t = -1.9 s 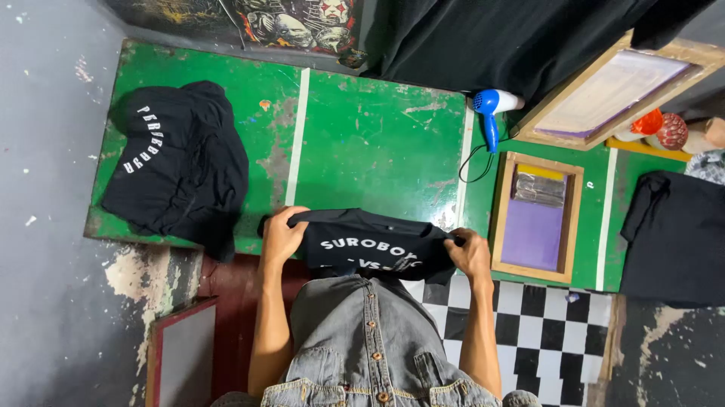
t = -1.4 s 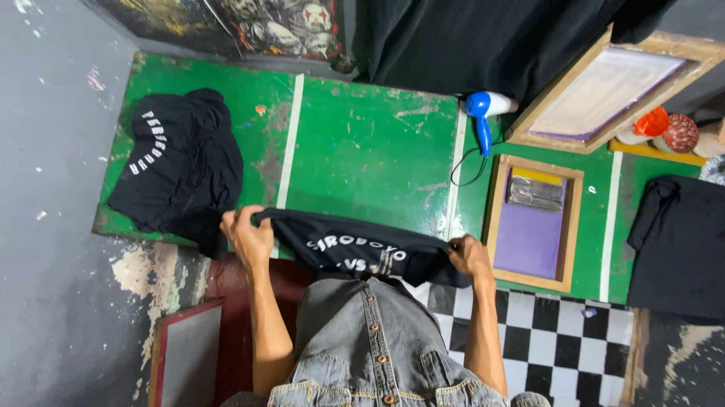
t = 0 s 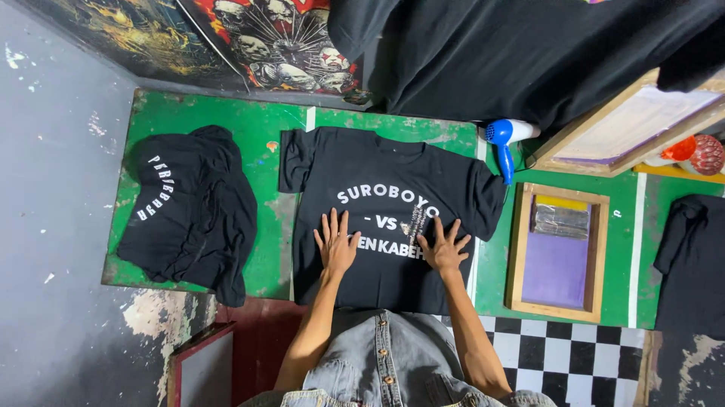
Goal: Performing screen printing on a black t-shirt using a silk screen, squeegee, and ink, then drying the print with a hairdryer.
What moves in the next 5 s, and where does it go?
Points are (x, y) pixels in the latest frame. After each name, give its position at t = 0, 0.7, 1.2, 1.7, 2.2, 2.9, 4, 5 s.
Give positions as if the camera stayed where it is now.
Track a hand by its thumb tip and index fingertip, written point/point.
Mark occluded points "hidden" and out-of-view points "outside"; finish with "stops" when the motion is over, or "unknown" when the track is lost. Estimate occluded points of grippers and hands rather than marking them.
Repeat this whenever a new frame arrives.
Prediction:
black t-shirt with SUROBOYO VS KOEN KABEH print: (387, 219) (392, 222) (393, 220) (413, 220) (386, 228) (389, 230) (388, 215) (390, 216)
left hand: (359, 233)/(346, 213) (331, 251)/(319, 255) (331, 248)/(325, 253) (358, 264)/(353, 264) (316, 248)/(305, 240) (370, 188)/(352, 168) (323, 273)/(313, 270) (343, 249)/(338, 242)
right hand: (419, 237)/(437, 217) (361, 152)/(369, 147) (351, 148)/(358, 146) (392, 116)/(394, 120) (411, 204)/(428, 187) (419, 199)/(440, 175) (457, 283)/(466, 284) (439, 292)/(448, 296)

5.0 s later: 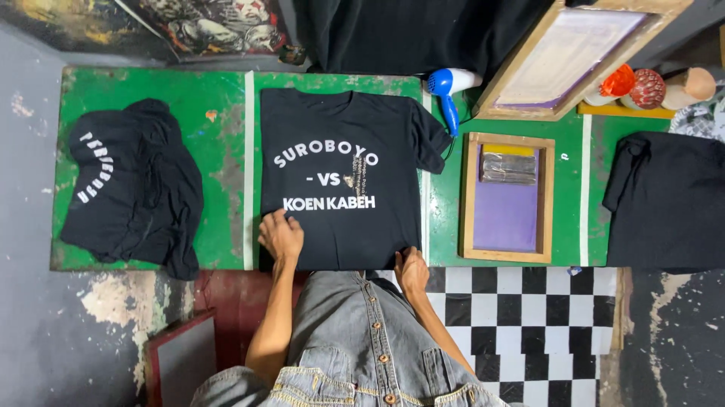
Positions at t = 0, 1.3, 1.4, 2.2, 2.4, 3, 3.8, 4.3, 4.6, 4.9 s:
black t-shirt with SUROBOYO VS KOEN KABEH print: (338, 181) (342, 184) (340, 183) (340, 191) (336, 190) (334, 191) (333, 192) (333, 188) (345, 203) (344, 203)
left hand: (292, 219)/(285, 212) (390, 98)/(387, 89) (383, 91)/(383, 82) (275, 226)/(266, 223) (270, 252)/(264, 257) (262, 248)/(262, 254) (305, 202)/(298, 182) (299, 130)/(297, 122) (318, 127)/(315, 109) (313, 122)/(313, 118)
right hand: (395, 253)/(405, 255) (398, 266)/(407, 265) (398, 274)/(401, 271) (395, 259)/(397, 262) (392, 259)/(394, 265) (401, 253)/(399, 259) (366, 204)/(373, 185) (354, 130)/(367, 116) (366, 129)/(375, 124) (371, 115)/(374, 114)

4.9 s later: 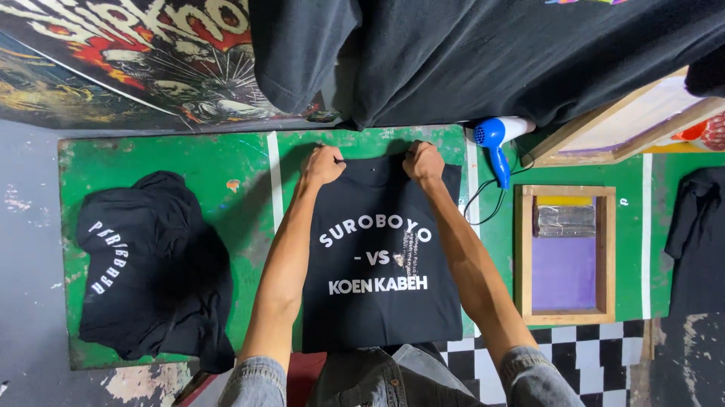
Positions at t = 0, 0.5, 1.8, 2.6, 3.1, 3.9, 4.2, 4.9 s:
black t-shirt with SUROBOYO VS KOEN KABEH print: (381, 254) (380, 254) (374, 233) (374, 239) (371, 233) (377, 239) (375, 232) (379, 234)
left hand: (343, 166)/(343, 160) (352, 197)/(344, 176) (307, 308)/(294, 300) (317, 303)/(305, 288) (298, 300)/(292, 295) (331, 259)/(319, 239) (359, 206)/(339, 176) (365, 208)/(335, 158)
right hand: (407, 154)/(410, 151) (394, 190)/(405, 169) (445, 292)/(450, 294) (445, 291)/(459, 278) (444, 287)/(446, 288) (425, 247)/(442, 231) (393, 210)/(416, 165) (402, 192)/(435, 139)

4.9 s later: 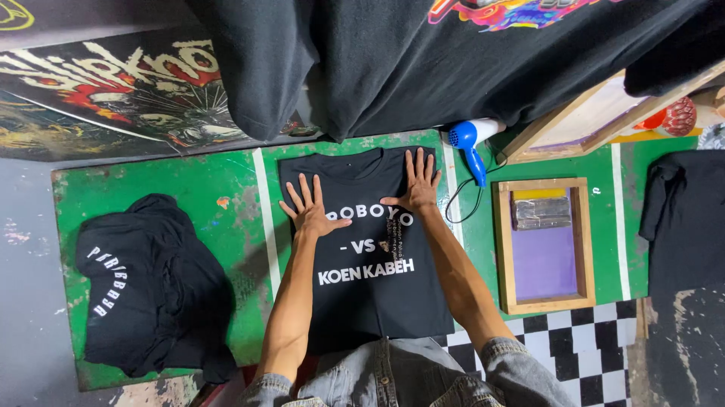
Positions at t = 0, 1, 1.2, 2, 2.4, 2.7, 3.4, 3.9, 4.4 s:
wooden silk screen frame with purple mesh: (545, 245) (545, 245) (545, 245) (526, 243) (516, 242) (512, 241) (486, 259) (404, 261) (362, 256)
left hand: (347, 222)/(314, 176) (365, 286)/(350, 258) (398, 282)/(392, 272) (501, 247)/(496, 240) (487, 247)/(465, 231) (479, 245)/(463, 235) (444, 255)/(431, 244) (368, 263)/(355, 254) (327, 260)/(312, 253)
right hand: (382, 204)/(409, 150) (416, 288)/(442, 256) (448, 266)/(466, 245) (545, 248)/(574, 224) (539, 244)/(553, 223) (545, 242)/(554, 221) (521, 266)/(534, 245) (439, 264)/(451, 241) (396, 255)/(408, 231)

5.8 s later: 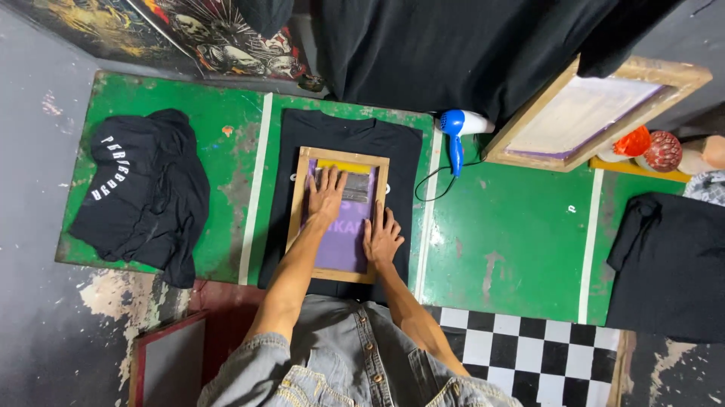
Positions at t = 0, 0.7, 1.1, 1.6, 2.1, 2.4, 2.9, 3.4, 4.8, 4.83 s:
squeegee with yellow blade: (343, 181) (346, 185) (348, 188) (334, 266) (348, 196) (345, 181) (335, 263) (350, 188) (345, 182) (344, 186)
left hand: (331, 199)/(344, 171) (337, 190)/(341, 169) (339, 192)/(340, 172) (323, 270)/(327, 251) (337, 205)/(335, 198) (338, 192)/(339, 172) (325, 271)/(330, 248) (339, 194)/(336, 189) (336, 191)/(343, 171) (335, 195)/(342, 176)

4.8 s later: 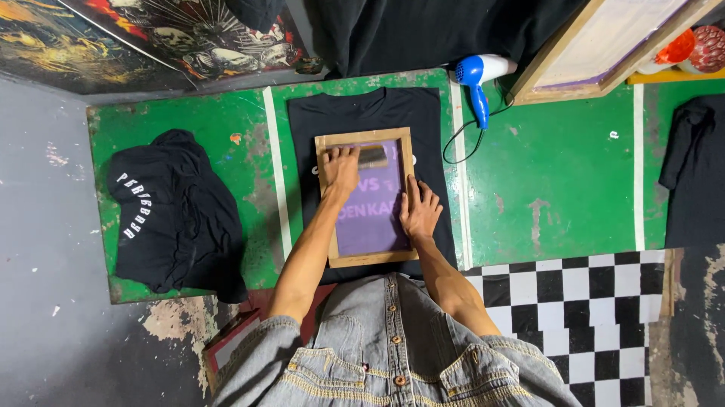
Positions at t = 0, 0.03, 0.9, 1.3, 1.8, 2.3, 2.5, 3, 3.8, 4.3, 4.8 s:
squeegee with yellow blade: (358, 157) (358, 161) (361, 187) (358, 176) (366, 243) (372, 158) (366, 163) (360, 169) stops
left hand: (353, 170)/(355, 147) (353, 174)/(356, 152) (355, 199)/(358, 191) (356, 183)/(358, 165) (370, 252)/(368, 235) (365, 162)/(371, 145) (359, 169)/(367, 148) (355, 224)/(354, 191) (356, 249)/(354, 247) (356, 264)/(349, 257) (350, 266)/(354, 253)
right hand: (402, 193)/(409, 174) (402, 193)/(409, 174) (402, 196)/(408, 176) (401, 195)/(407, 176) (401, 195)/(408, 175) (402, 196)/(408, 176) (401, 195)/(406, 176) (399, 195)/(404, 176) (400, 260)/(406, 244) (399, 269)/(405, 250) (402, 266)/(403, 246)

